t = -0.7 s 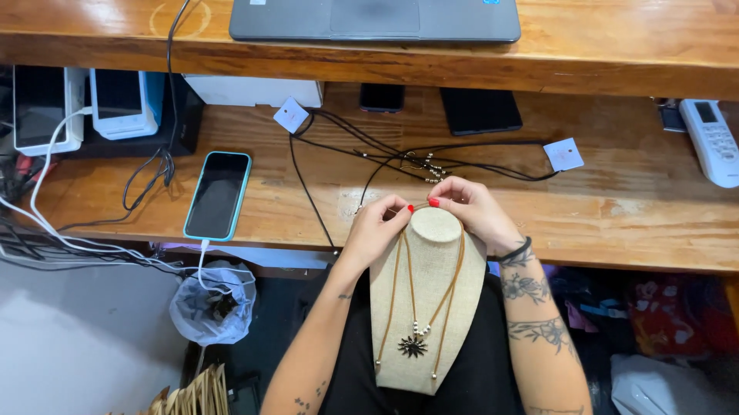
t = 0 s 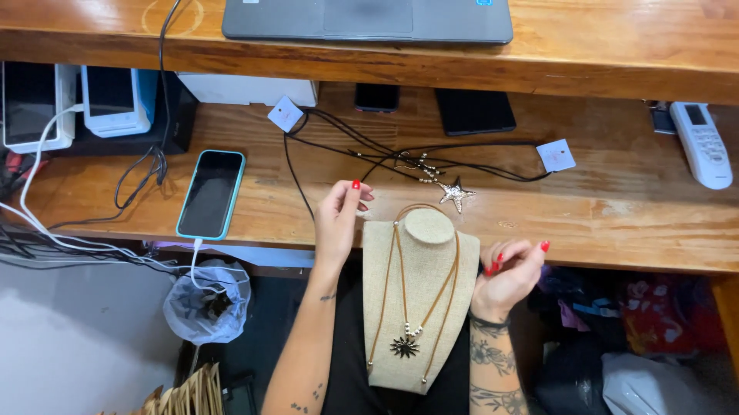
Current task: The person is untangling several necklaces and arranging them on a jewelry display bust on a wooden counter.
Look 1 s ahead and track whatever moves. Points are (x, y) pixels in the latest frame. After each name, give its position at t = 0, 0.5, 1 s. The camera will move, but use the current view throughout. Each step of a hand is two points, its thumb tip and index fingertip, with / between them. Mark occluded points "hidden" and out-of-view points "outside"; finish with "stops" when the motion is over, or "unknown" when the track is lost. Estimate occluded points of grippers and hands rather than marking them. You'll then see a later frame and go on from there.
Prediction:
left hand: (357, 182)/(370, 191) (350, 158)/(366, 183) (362, 162)/(375, 191)
right hand: (552, 243)/(507, 262) (558, 250)/(509, 269) (568, 163)/(591, 162)

